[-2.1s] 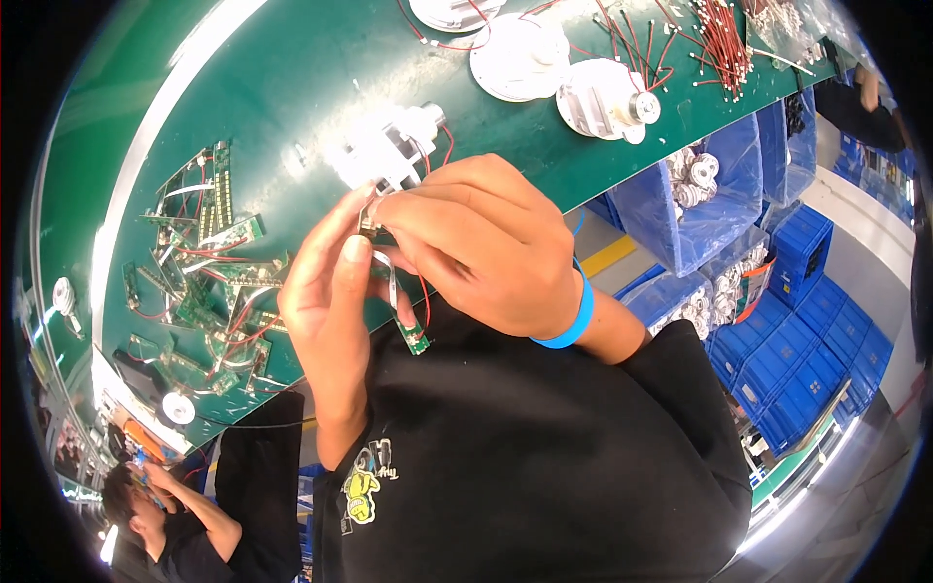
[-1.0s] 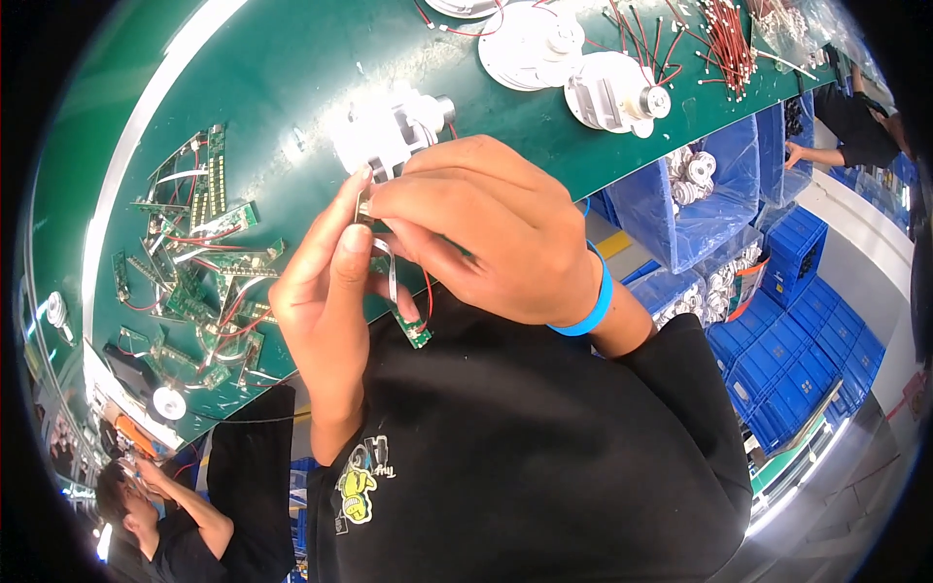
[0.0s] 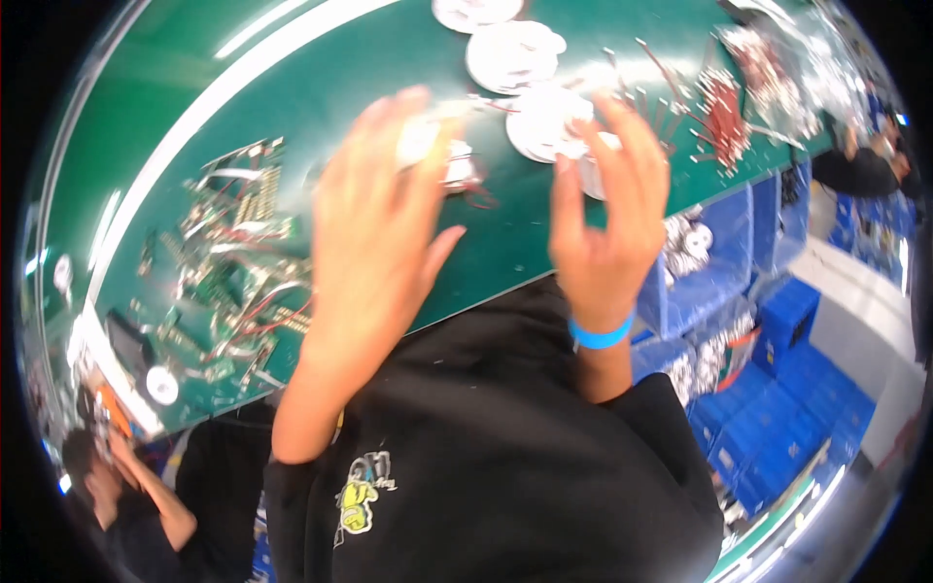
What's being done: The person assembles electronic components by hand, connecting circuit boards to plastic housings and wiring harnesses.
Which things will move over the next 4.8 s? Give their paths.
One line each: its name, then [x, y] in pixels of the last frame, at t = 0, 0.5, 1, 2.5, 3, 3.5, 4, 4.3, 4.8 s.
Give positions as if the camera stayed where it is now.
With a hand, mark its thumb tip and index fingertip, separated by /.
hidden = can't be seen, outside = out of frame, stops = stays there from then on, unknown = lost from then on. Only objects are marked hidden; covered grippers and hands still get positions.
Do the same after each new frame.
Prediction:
white plastic motor housing: [437, 154] [215, 44] [86, 233] stops
white plastic motor housing: [548, 122] [468, 194] [452, 188] [466, 181] [452, 194] [460, 197] [463, 195] stops
wired green circuit board pair: [302, 195] [188, 93] [69, 210] stops
wired green circuit board pair: hidden hidden hidden [159, 241] [180, 270] [157, 249] [155, 295] [173, 291] [149, 306]
left hand: [443, 220]/[448, 117] [214, 33]/outside [262, 196]/[256, 160] [170, 277]/[122, 240] [152, 305]/[108, 270] [149, 264]/[137, 250] [129, 288]/[142, 274] [158, 293]/[155, 261] [130, 328]/[120, 295]
right hand: [570, 158]/[582, 121] [462, 211]/[456, 173] [445, 208]/[430, 190] [512, 174]/[469, 146] [489, 193]/[445, 165] [488, 222]/[460, 202] [508, 204]/[464, 202] [493, 214]/[467, 205] [451, 245]/[439, 230]

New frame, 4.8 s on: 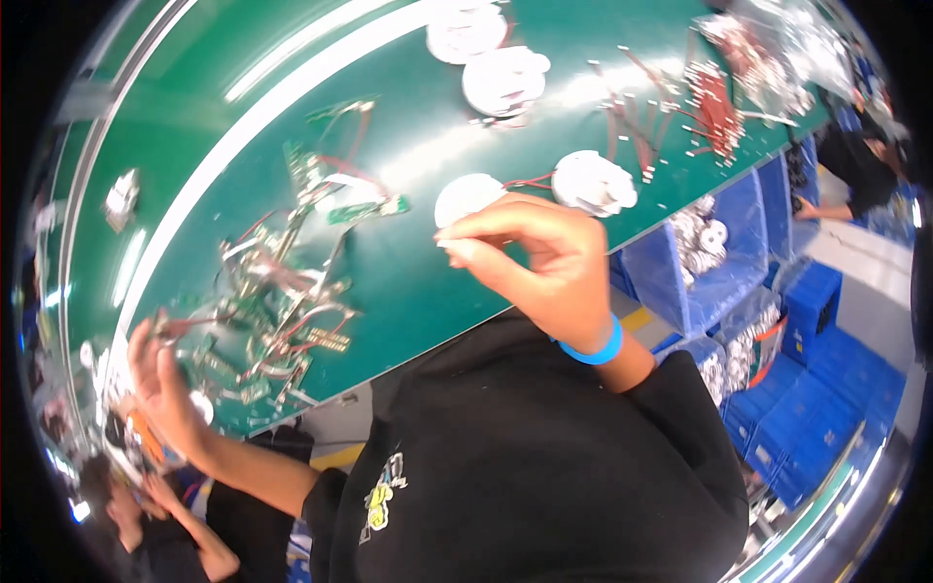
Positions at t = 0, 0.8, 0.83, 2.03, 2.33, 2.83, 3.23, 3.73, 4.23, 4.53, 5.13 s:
white plastic motor housing: [469, 204] [476, 204] [476, 204] [476, 204] [476, 204] [461, 236] [452, 184] [406, 190] stops
white plastic motor housing: [593, 184] [593, 184] [593, 184] [593, 184] [593, 184] [593, 184] [625, 172] [651, 136] stops
wired green circuit board pair: [182, 328] [365, 274] [366, 272] [350, 283] [377, 277] [380, 294] [314, 303] [356, 306] [386, 313] [387, 310] [393, 308]
left hand: [164, 346]/[154, 317] [353, 299]/[351, 256] [354, 299]/[352, 257] [328, 307]/[323, 267] [309, 279]/[311, 237] [296, 263]/[308, 190] [253, 282]/[246, 224] [297, 270]/[297, 222] [333, 285]/[351, 226] [346, 287]/[352, 225] [360, 284]/[358, 232]
right hand: [458, 253]/[446, 239] [409, 261]/[403, 254] [410, 260]/[403, 254] [429, 283]/[411, 264] [514, 208]/[501, 170] [480, 218]/[468, 194] [521, 219]/[517, 175] [485, 254]/[486, 231] [404, 286]/[392, 269] [411, 275]/[396, 256] [421, 287]/[410, 261]

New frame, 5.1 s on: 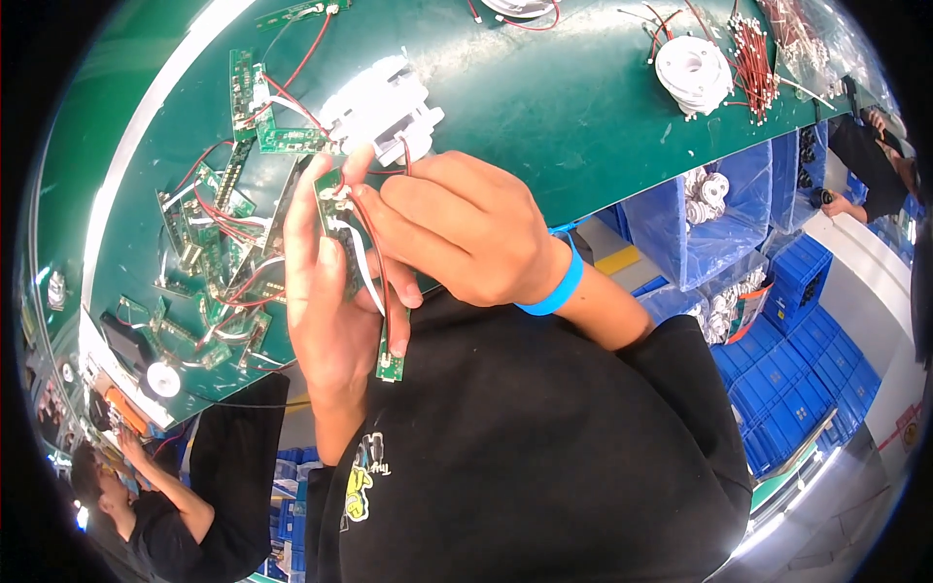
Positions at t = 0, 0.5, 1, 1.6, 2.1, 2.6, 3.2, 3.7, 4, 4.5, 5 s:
wired green circuit board pair: [362, 267] [370, 270] [337, 349] [109, 169] [137, 174] stops
wired green circuit board pair: [286, 36] [286, 36] [286, 36] [295, 41] [351, 68] [353, 157] [333, 137] [389, 119] [351, 149] [358, 352] [328, 312]
wired green circuit board pair: [277, 120] [277, 120] [277, 120] [277, 120] [273, 122] [276, 61] [262, 114] [267, 100] stops
left hand: [316, 236]/[315, 164] [326, 241]/[320, 171] [434, 317]/[362, 205] [106, 156]/[60, 162] [308, 148]/[278, 126] [265, 66]/[287, 40] [283, 92]/[292, 59] [258, 126]/[207, 64] [252, 245]/[326, 196] [339, 263]/[423, 276] [292, 243]/[356, 230]
right hand: [398, 233]/[383, 202] [397, 215]/[392, 188] [394, 369]/[353, 369] [329, 98]/[322, 104] [409, 80]/[380, 79] [384, 145]/[345, 139] [354, 142]/[311, 148] [446, 67]/[385, 73] [382, 200]/[334, 94] [432, 143]/[376, 79] outside

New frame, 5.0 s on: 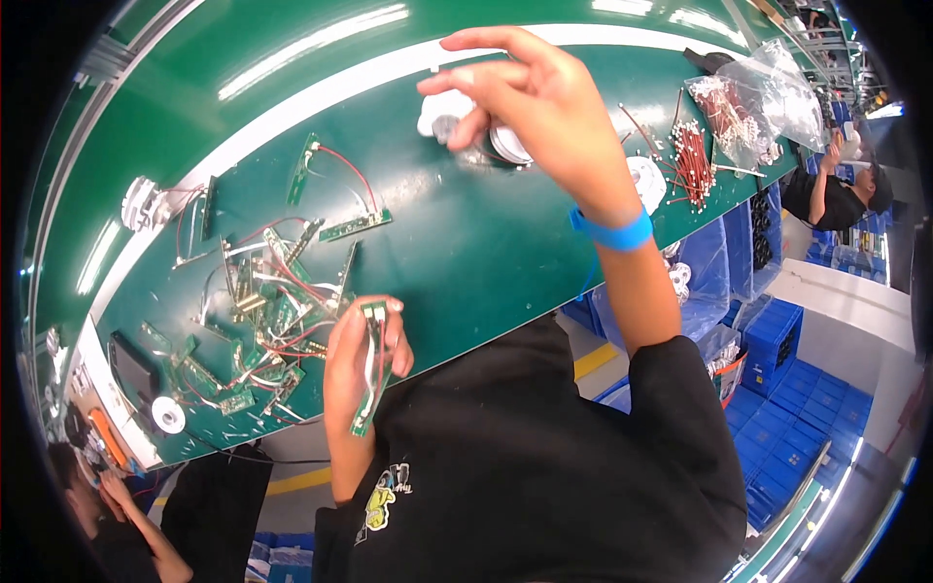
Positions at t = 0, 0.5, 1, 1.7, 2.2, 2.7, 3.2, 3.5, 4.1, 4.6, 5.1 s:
white plastic motor housing: [449, 118] [480, 317] [478, 306] stops
wired green circuit board pair: [370, 364] [417, 341] [446, 340] [448, 345] [445, 337] [447, 340] [426, 353] [430, 347] [458, 333] [492, 303] [487, 305]
left hand: [347, 307]/[396, 306] [375, 282]/[418, 268] [401, 295]/[409, 261] [405, 295]/[416, 265] [412, 296]/[424, 266] [402, 294]/[408, 258] [375, 291]/[395, 260] [364, 293]/[383, 252] [372, 301]/[391, 254] [405, 280]/[409, 227] [415, 284]/[411, 237]
right hand: [463, 76]/[446, 79] [445, 292]/[431, 287] [445, 287]/[439, 260] [445, 309]/[440, 280] [444, 300]/[443, 277] [442, 282]/[440, 271] [487, 252]/[486, 228] [509, 247]/[493, 236] [493, 237]/[518, 235] [465, 276]/[455, 265] [462, 297]/[457, 280]

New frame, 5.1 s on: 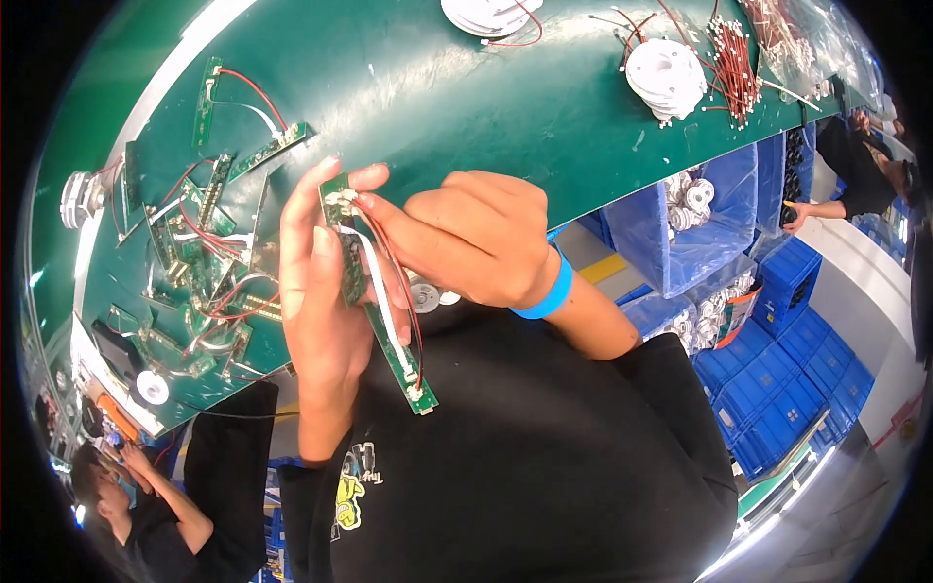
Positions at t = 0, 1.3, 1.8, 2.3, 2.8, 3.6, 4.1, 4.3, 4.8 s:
white plastic motor housing: [490, 12] [490, 12] [490, 12] [490, 12] [502, 74] [423, 19] [449, 53] stops
white plastic motor housing: [429, 289] [429, 289] [429, 289] [421, 272] outside hidden hidden hidden hidden
wired green circuit board pair: [375, 291] [384, 295] [387, 294] [372, 273] hidden hidden hidden hidden hidden
wired green circuit board pair: [246, 120] [246, 120] [246, 120] [246, 120] [246, 120] [263, 128] [340, 204] [351, 208] [379, 211]
left hand: [320, 229]/[327, 156] [338, 240]/[340, 179] [339, 228]/[332, 170] [420, 286]/[320, 171] unknown
right hand: [404, 231]/[391, 210] [379, 224]/[380, 211] [387, 210]/[385, 194] [413, 223]/[404, 195] [471, 38]/[481, 17] outside [370, 176]/[350, 154] [375, 191]/[351, 164] [373, 190]/[370, 166]

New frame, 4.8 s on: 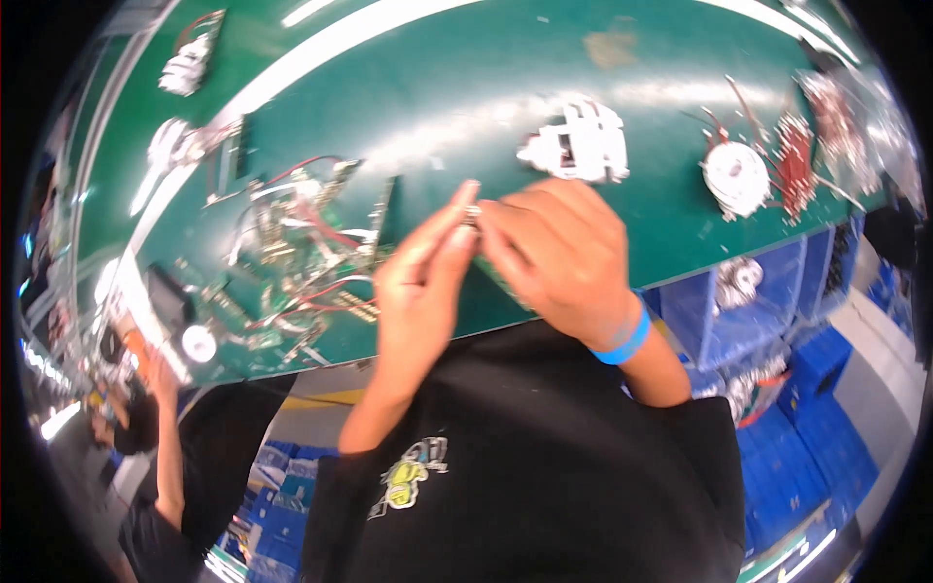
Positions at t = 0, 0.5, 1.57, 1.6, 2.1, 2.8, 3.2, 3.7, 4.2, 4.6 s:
white plastic motor housing: [577, 141] [577, 141] [548, 210] [550, 208] [564, 250] stops
wired green circuit board pair: [488, 251] [476, 253] [450, 259] [445, 260] [452, 269] [451, 278] [456, 292] [468, 262] [441, 289] [468, 294]
left hand: [464, 233]/[464, 191] [433, 219]/[442, 176] [410, 217]/[432, 182] [405, 219]/[429, 183] [415, 218]/[448, 178] [443, 232]/[460, 208] [436, 229]/[467, 205] [457, 236]/[477, 215] [386, 207]/[457, 188] [430, 218]/[500, 207]
right hand: [495, 234]/[500, 215] [514, 191]/[509, 154] [598, 217]/[592, 200] [601, 214]/[594, 198] [552, 232]/[556, 188] [484, 224]/[487, 214] [493, 249]/[491, 232] [498, 244]/[501, 236] [495, 253]/[496, 241] [501, 254]/[500, 241]

